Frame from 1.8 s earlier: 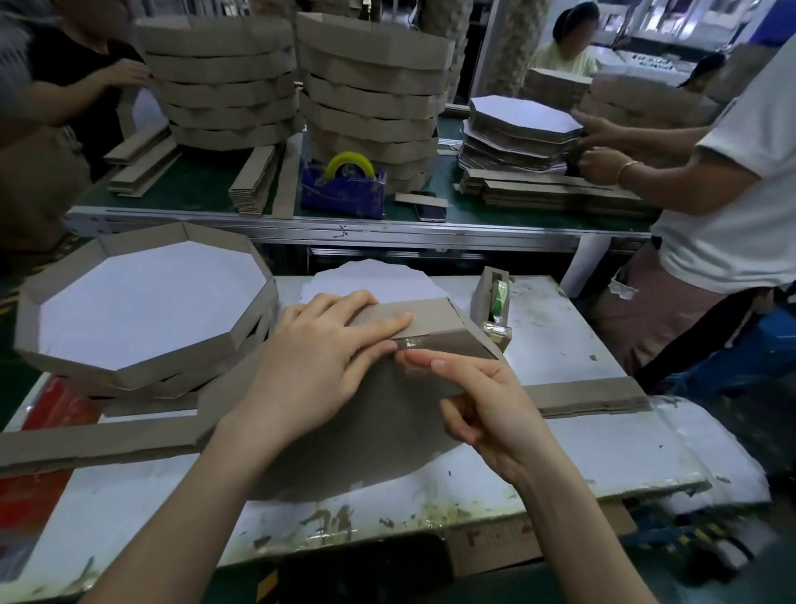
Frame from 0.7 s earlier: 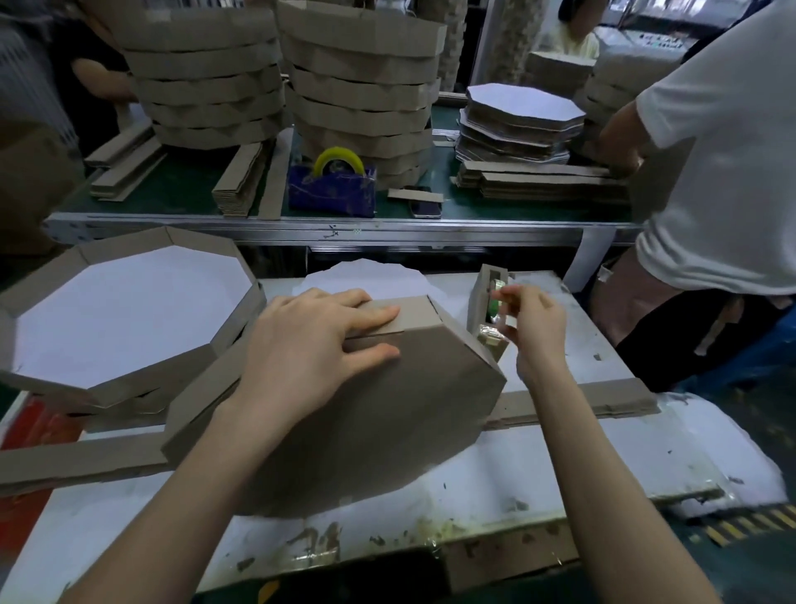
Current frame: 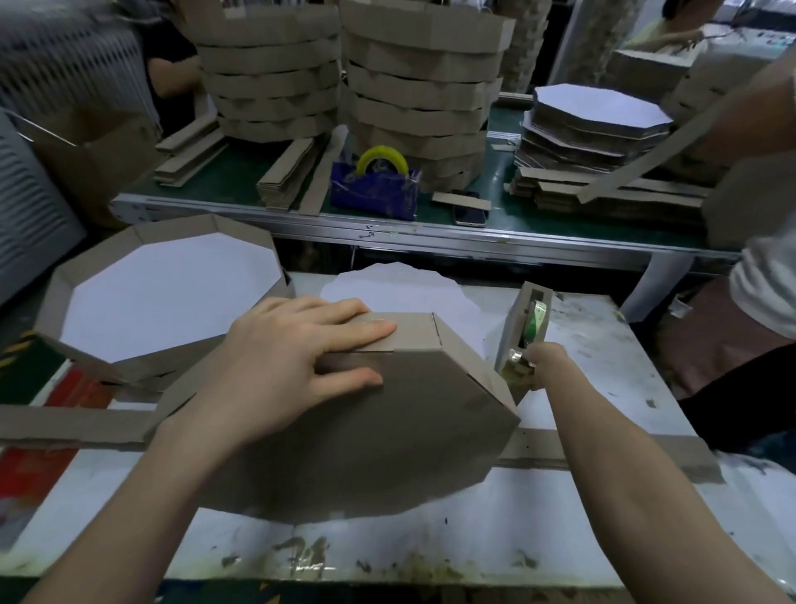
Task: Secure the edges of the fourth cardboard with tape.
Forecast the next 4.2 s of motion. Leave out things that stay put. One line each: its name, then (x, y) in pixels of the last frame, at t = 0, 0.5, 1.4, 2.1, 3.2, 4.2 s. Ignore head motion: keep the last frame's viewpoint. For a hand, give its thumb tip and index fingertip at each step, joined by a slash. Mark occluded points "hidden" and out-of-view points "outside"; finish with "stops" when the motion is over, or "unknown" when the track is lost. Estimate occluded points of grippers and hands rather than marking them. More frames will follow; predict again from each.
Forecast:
octagonal cardboard tray: (361, 421) (364, 417) (347, 430) (337, 442) (342, 443) (353, 437)
left hand: (379, 368)/(388, 319) (384, 363)/(393, 315) (397, 377)/(399, 295) (398, 392)/(403, 273) (391, 396)/(410, 315) (391, 381)/(392, 328)
right hand: (522, 358)/(529, 359) (530, 369)/(520, 369) (489, 282)/(507, 232) (426, 309)/(409, 284) (425, 336)/(441, 366) (516, 361)/(530, 363)

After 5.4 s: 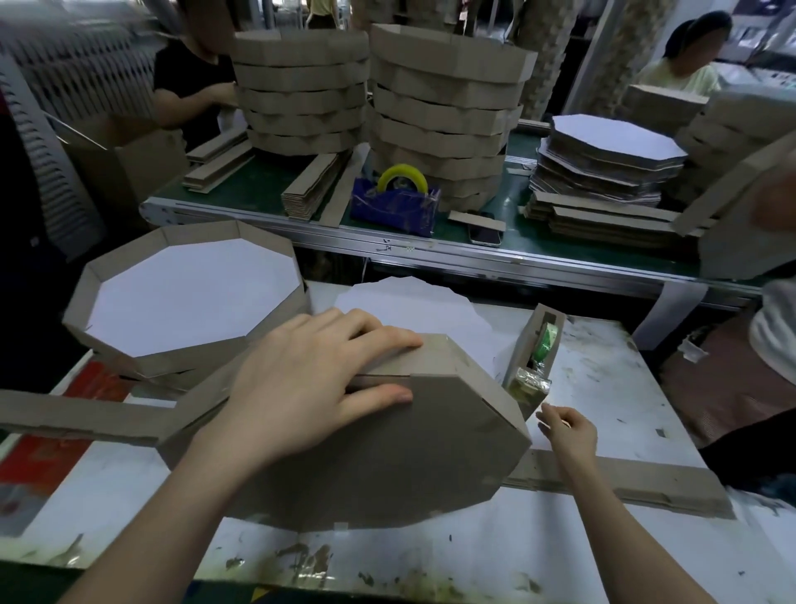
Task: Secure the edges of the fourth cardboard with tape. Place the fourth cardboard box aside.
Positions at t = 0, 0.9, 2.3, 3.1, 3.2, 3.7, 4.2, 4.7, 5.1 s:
octagonal cardboard tray: (363, 438) (362, 440) (370, 445) (375, 275) (350, 240) (196, 208) (196, 252) (195, 269) (193, 273)
left hand: (414, 382)/(416, 330) (414, 398)/(411, 273) (419, 384)/(454, 361) (214, 166)/outside (169, 174)/outside (100, 267)/(107, 219) (137, 343)/(128, 321) (151, 367)/(143, 346) (170, 330)/(167, 337)
right hand: (544, 407)/(539, 415) (431, 320)/(412, 293) (456, 372)/(440, 356) (341, 216)/(333, 137) (281, 213)/(268, 132) (193, 283)/(184, 248) (210, 299)/(196, 308) (227, 321)/(209, 323) (203, 331)/(206, 325)

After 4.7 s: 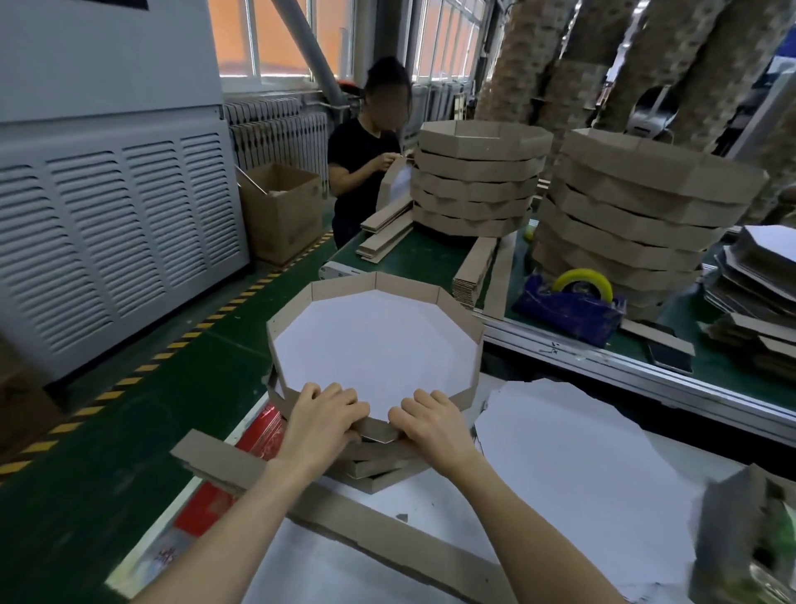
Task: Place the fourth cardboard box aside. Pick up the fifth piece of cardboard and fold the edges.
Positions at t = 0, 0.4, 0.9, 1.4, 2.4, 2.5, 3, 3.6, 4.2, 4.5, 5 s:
flat octagonal cardboard panel: (585, 479) (585, 479) (585, 479) (579, 476) (605, 422) (642, 469) outside outside outside outside outside
long creased cardboard strip: (392, 542) (392, 542) (392, 542) (392, 542) (392, 542) (392, 542) (392, 542) (392, 542) (407, 546) (412, 534) (698, 586)
left hand: (345, 458)/(348, 440) (364, 420)/(359, 427) (358, 418)/(360, 425) (360, 427)/(362, 430) (448, 435)/(467, 434) (482, 445)/(507, 410) outside/(557, 535) outside outside outside outside/(548, 570)
right hand: (418, 422)/(407, 426) (396, 431)/(399, 423) (499, 419)/(498, 398) (508, 521)/(520, 494) (656, 441)/(648, 425) (703, 427)/(700, 417) outside (437, 489)/(449, 508) (418, 545)/(418, 530) (406, 544)/(417, 508) (502, 466)/(508, 435)

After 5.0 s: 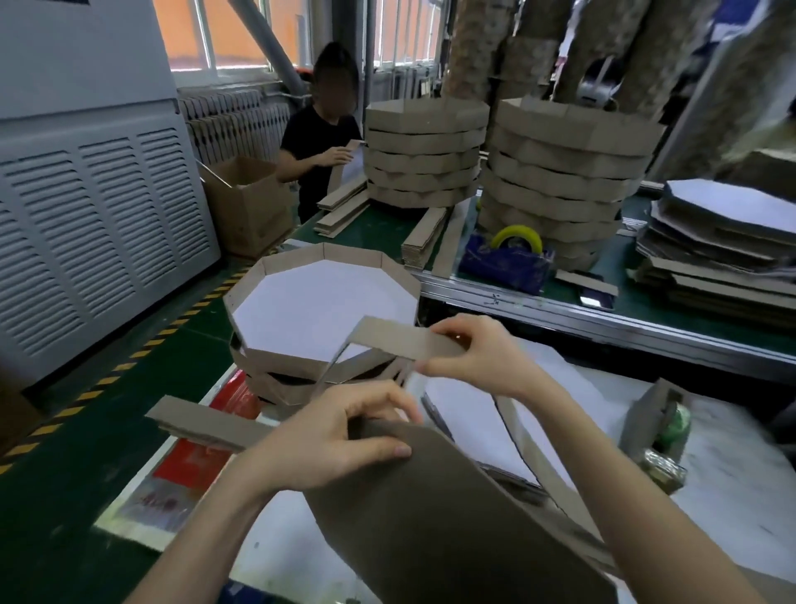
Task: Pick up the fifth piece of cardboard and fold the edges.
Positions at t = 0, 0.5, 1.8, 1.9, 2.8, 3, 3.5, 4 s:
flat octagonal cardboard panel: (442, 523) (497, 543) (491, 553) (483, 546) (450, 508) (445, 520) (429, 521) (435, 524)
long creased cardboard strip: (498, 386) (648, 410) (621, 438) (639, 449) (668, 524) (643, 532) (601, 544) (611, 552)
left hand: (411, 444)/(425, 414) (508, 455)/(473, 351) (496, 463)/(521, 404) (477, 451)/(487, 418) (461, 464)/(433, 463) (445, 480)/(398, 431) (438, 499)/(391, 400) (430, 491)/(379, 388)
right hand: (413, 365)/(420, 344) (621, 450)/(604, 388) (521, 320)/(511, 332) (542, 328)/(531, 341) (564, 419)/(559, 431) (547, 425)/(541, 435) (500, 421)/(508, 434) (500, 421)/(505, 432)

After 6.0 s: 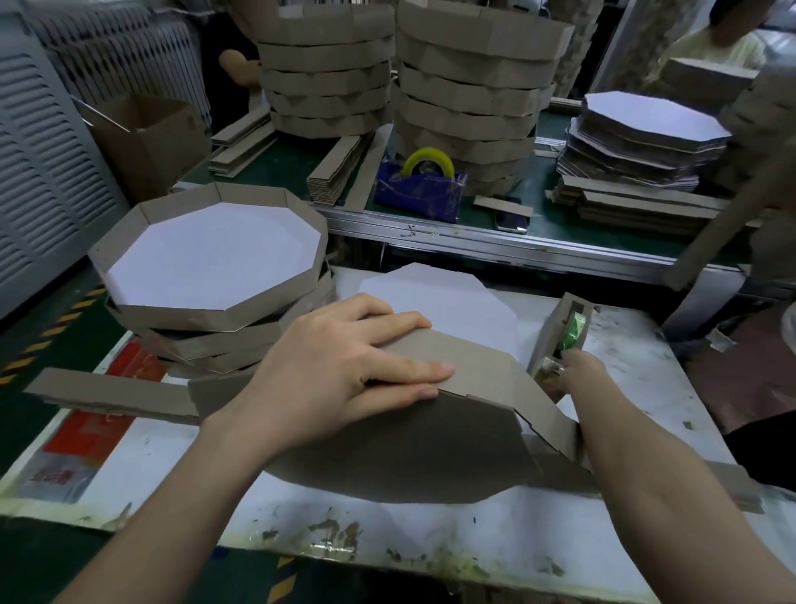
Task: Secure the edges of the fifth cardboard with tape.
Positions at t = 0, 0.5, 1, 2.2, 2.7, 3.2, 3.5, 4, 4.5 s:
flat octagonal cardboard panel: (398, 442) (409, 458) (403, 463) (367, 452) (298, 440) (272, 436) (268, 450) (238, 470) (246, 469)
long creased cardboard strip: (535, 405) (534, 433) (527, 438) (497, 422) (419, 400) (385, 380) (347, 367) (356, 381) (377, 383)
small piece of clear tape: hidden hidden (554, 379) (483, 302) (349, 256) (335, 279) (313, 316) (292, 385) (313, 409)
left hand: (432, 386)/(452, 369) (448, 404)/(465, 393) (444, 413)/(464, 401) (401, 392)/(423, 383) (300, 378)/(335, 354) (298, 379)/(299, 327) (302, 389)/(282, 315) (283, 402)/(295, 357) (287, 395)/(329, 361)
right hand: (561, 363)/(565, 365) (559, 367)/(557, 377) (545, 386)/(551, 396) (486, 305)/(490, 312) (375, 281)/(347, 274) (366, 300)/(335, 295) (353, 334)/(318, 327) (336, 413)/(285, 415) (349, 432)/(299, 441)

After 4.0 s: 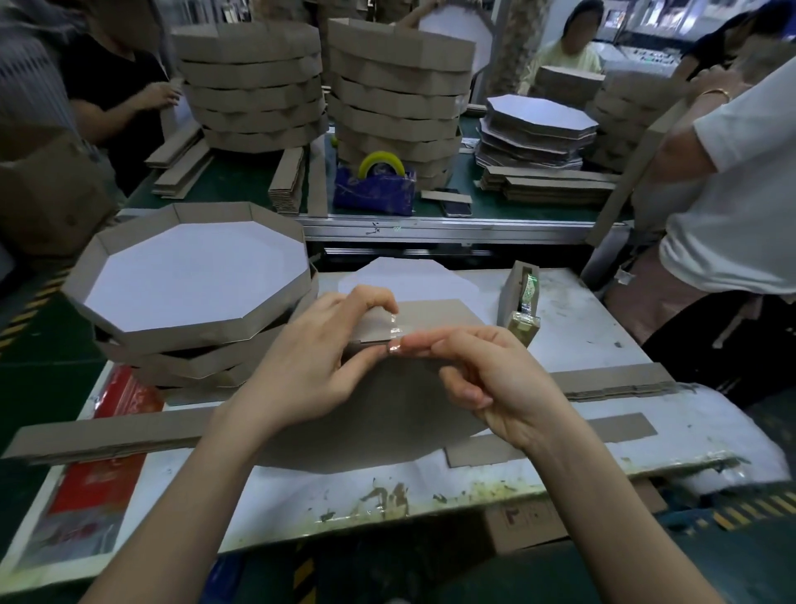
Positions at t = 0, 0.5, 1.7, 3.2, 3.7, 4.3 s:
flat octagonal cardboard panel: (367, 408) (364, 412) (372, 395) (376, 397) (383, 391) (385, 389)
long creased cardboard strip: (448, 316) (454, 320) (438, 304) (416, 305) (453, 310) (479, 329)
small piece of clear tape: (394, 333) (410, 351) (399, 330) (399, 338) (403, 342) (406, 345)
left hand: (386, 350)/(392, 311) (385, 346)/(407, 315) (387, 335)/(403, 301) (387, 332)/(402, 304) (387, 327)/(407, 299) (388, 336)/(403, 288)
right hand: (430, 348)/(405, 350) (438, 364)/(422, 366) (410, 324)/(408, 309) (405, 344)/(411, 331) (430, 330)/(415, 297) (433, 286)/(413, 276)

